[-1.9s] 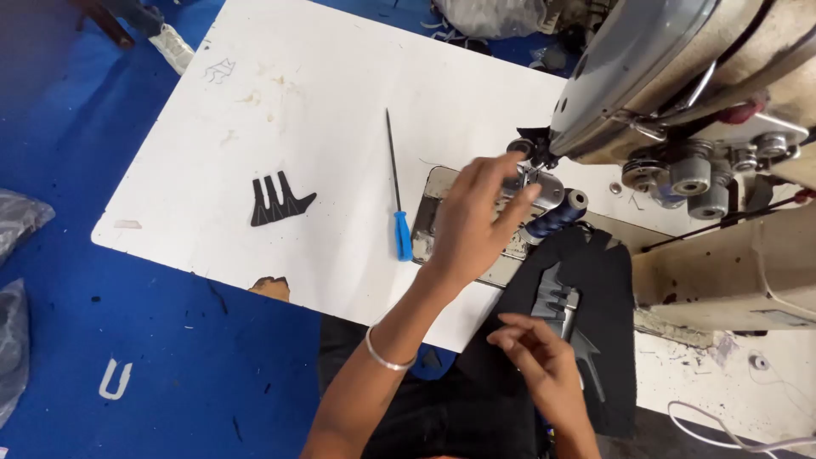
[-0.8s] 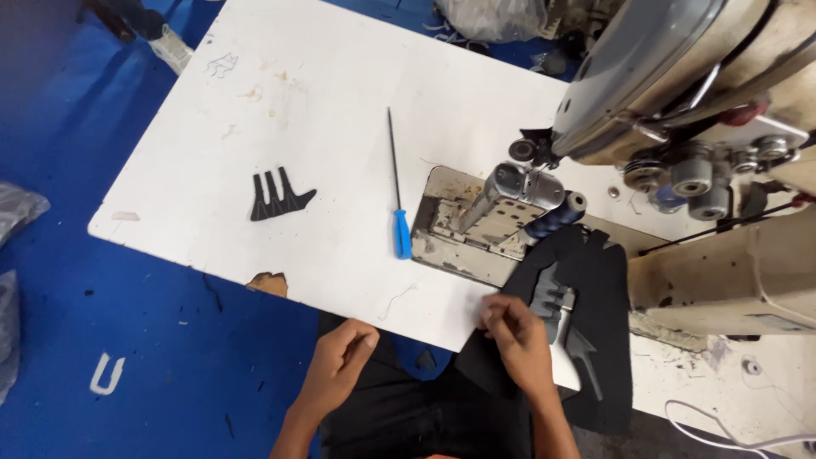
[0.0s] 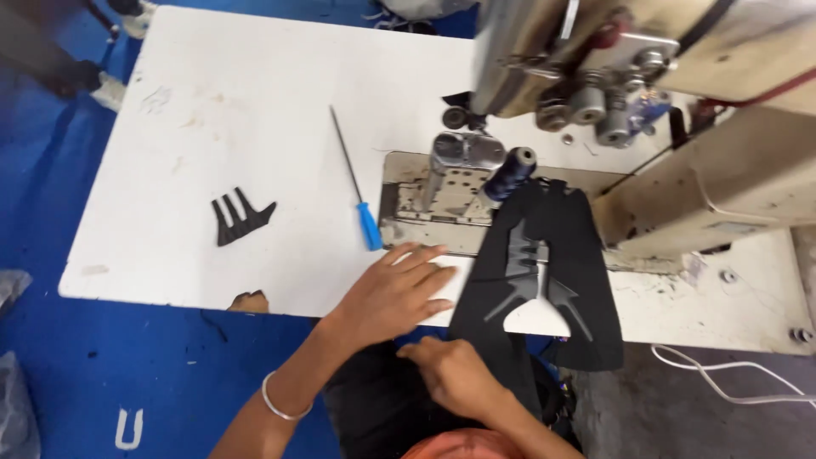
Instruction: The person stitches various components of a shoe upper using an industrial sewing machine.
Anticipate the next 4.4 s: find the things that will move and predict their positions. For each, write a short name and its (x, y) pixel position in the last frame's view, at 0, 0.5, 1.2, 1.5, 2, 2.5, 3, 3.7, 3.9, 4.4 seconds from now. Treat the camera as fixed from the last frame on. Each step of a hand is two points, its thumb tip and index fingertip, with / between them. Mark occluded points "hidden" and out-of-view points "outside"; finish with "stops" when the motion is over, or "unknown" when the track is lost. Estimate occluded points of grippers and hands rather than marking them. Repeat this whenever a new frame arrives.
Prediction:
black-handled scissors: hidden (559, 153) (559, 153) (559, 153) (542, 189) (586, 191) (499, 361) (531, 248) (551, 252) (551, 252)
navy thread spool: (509, 175) (524, 176) (576, 145) (593, 134) stops
left hand: (442, 301)/(448, 272) (405, 279)/(404, 278) (401, 278)/(400, 275) (399, 282)/(398, 280) (386, 311)/(388, 304) (414, 317)/(412, 313) (441, 249)/(440, 246) (439, 325)/(439, 317) (468, 353)/(473, 344) (433, 289)/(433, 286)
right hand: (432, 368)/(407, 349) (516, 200)/(569, 155) (585, 160)/(637, 131) (564, 232)/(591, 218) (567, 202)/(564, 199) (590, 183)/(584, 160) (579, 390)/(482, 393) (514, 289)/(526, 256) (481, 344)/(453, 305) (450, 315)/(449, 281)

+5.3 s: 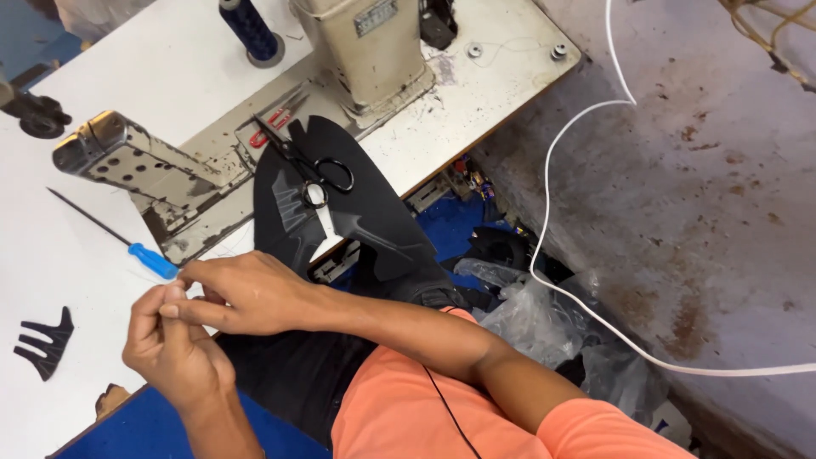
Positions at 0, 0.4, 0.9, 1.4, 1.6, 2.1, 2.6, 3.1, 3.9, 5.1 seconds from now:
left hand: (173, 292)/(170, 289) (176, 299)/(174, 293) (177, 300)/(173, 294) (180, 300)/(177, 293) (184, 300)/(181, 293) (191, 299)/(188, 290) (192, 300)/(191, 294) stops
right hand: (175, 313)/(188, 290) (177, 316)/(188, 293) (171, 314)/(184, 296) (174, 315)/(187, 294) (178, 312)/(187, 292) (184, 308)/(190, 289) (180, 310)/(189, 292) (185, 304)/(191, 284) (190, 307)/(194, 287) (193, 309)/(189, 286)

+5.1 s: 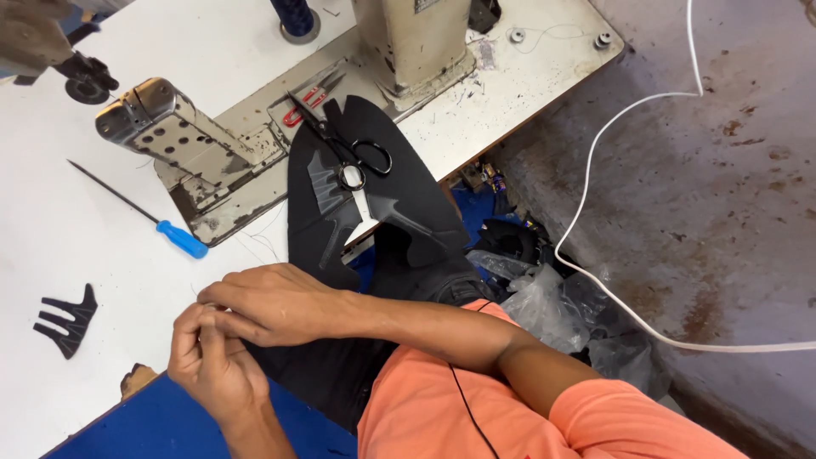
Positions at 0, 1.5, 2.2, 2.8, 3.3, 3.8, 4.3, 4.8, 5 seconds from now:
left hand: (211, 313)/(211, 308) (165, 318)/(152, 316) (157, 317)/(144, 314) (161, 305)/(146, 302) (161, 302)/(147, 300) (160, 302)/(147, 300) (56, 193)/(14, 184) (64, 152)/(9, 140) (53, 154)/(0, 139)
right hand: (211, 325)/(205, 300) (229, 251)/(231, 249) (98, 93)/(102, 100) (107, 103)/(110, 111) (92, 101)/(102, 109) (94, 107)/(95, 110) (96, 109)/(103, 116) (107, 107)/(113, 116) (95, 106)/(109, 115)

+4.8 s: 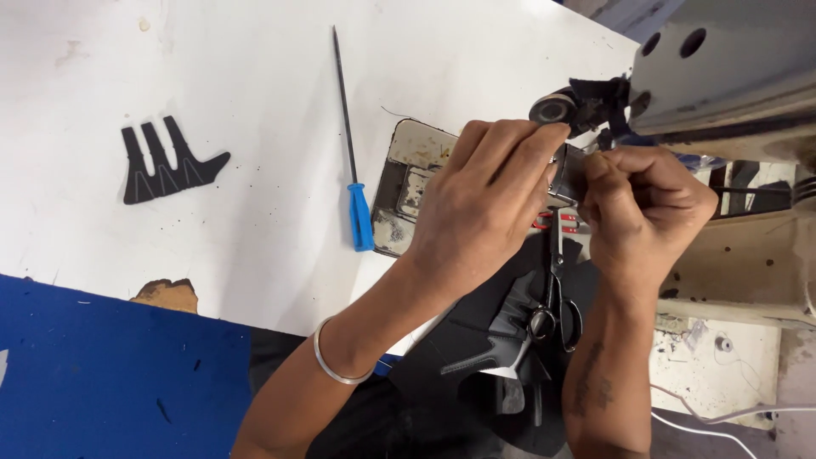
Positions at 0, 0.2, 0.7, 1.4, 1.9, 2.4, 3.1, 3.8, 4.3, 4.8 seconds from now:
black shoe upper: (510, 331) (510, 331) (510, 331) (510, 331) (510, 331) (540, 327) (215, 258) (268, 254) outside (132, 451)
black-handled scissors: (556, 291) (556, 291) (556, 291) (556, 291) (567, 282) (590, 297) (592, 280) (587, 340) stops
roller presser foot: (552, 110) (552, 110) (552, 110) (542, 104) (545, 142) (544, 169) stops
left hand: (553, 167)/(556, 128) (552, 165)/(561, 127) (421, 82)/(430, 99) (554, 65)/(542, 83) (546, 117)/(528, 135) (524, 315)/(504, 268) (177, 374)/(169, 349) (213, 289)/(152, 278) outside outside
right hand: (601, 158)/(596, 170) (603, 154)/(598, 169) (619, 179)/(615, 186) (578, 328)/(588, 323) (570, 317)/(577, 308) (593, 326)/(599, 292) (566, 323)/(589, 311) (328, 307)/(371, 292) (415, 376)/(427, 369) (321, 373)/(241, 403)

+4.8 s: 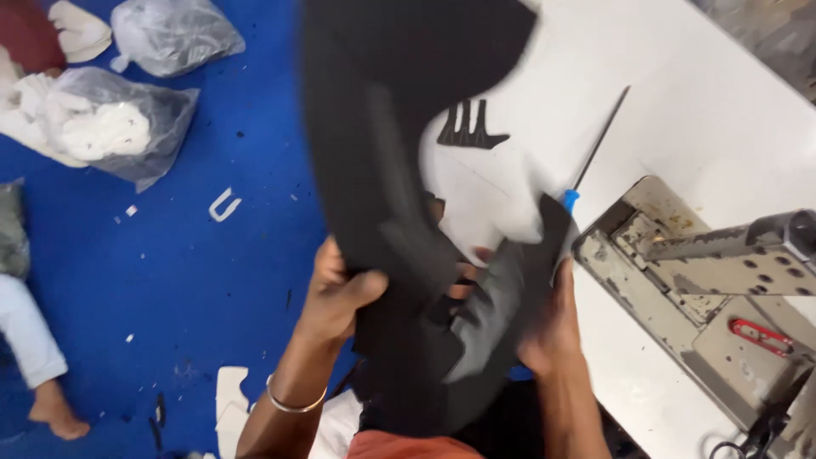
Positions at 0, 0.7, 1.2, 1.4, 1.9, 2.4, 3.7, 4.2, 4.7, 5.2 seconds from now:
black shoe upper: (414, 229) (487, 271) (557, 300) (554, 277) (559, 266) (656, 329) (656, 348) (658, 344) (650, 343) (647, 343)
grey three-pronged overlay piece: (469, 130) (469, 130) (469, 130) (469, 130) (483, 158) (576, 394) (657, 358) (656, 361) (643, 358) (636, 355)
left hand: (372, 284)/(373, 225) (421, 257)/(421, 228) (537, 288)/(536, 259) (489, 171)/(465, 146) (470, 165)/(467, 153) (633, 353)/(646, 340) (662, 323)/(677, 317) (649, 349)/(657, 326) (630, 332)/(641, 320) (625, 331)/(638, 321)
right hand: (566, 256)/(481, 251) (617, 327)/(611, 356) (637, 370)/(653, 351) (556, 282)/(621, 270) (550, 255)/(592, 255) (678, 345)/(686, 334) (695, 382)/(701, 366) (697, 379)/(702, 365) (684, 374)/(694, 364) (672, 368)/(687, 360)

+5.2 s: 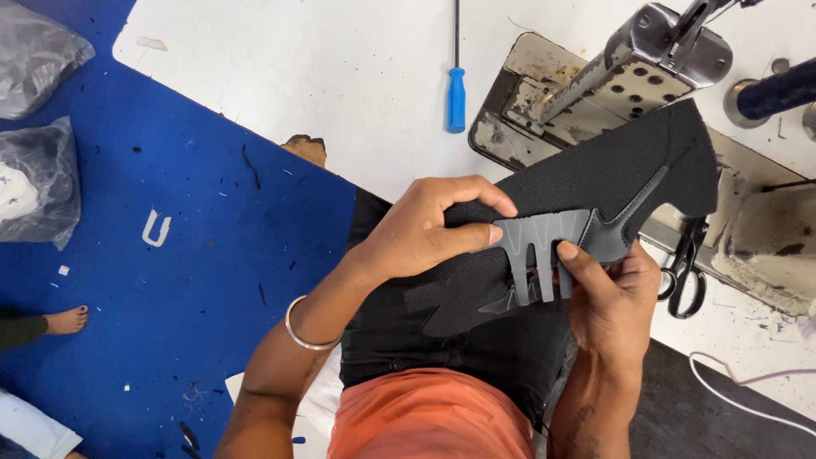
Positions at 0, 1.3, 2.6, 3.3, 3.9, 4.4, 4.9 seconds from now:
black shoe upper: (548, 229) (577, 249) (590, 229) (606, 140) (567, 82) (556, 62) (563, 69)
grey three-pronged overlay piece: (541, 246) (569, 249) (550, 257) (562, 170) (604, 58) (605, 43) (611, 46)
left hand: (497, 234)/(509, 217) (530, 243)/(547, 232) (524, 254)/(568, 162) (592, 140)/(599, 138) (628, 24)/(649, 22) (622, 18)/(645, 10) (627, 22)/(652, 13)
right hand: (570, 247)/(582, 233) (617, 267)/(591, 289) (562, 276)/(571, 255) (587, 207)/(609, 181) (638, 91)/(685, 76) (799, 31)/outside outside

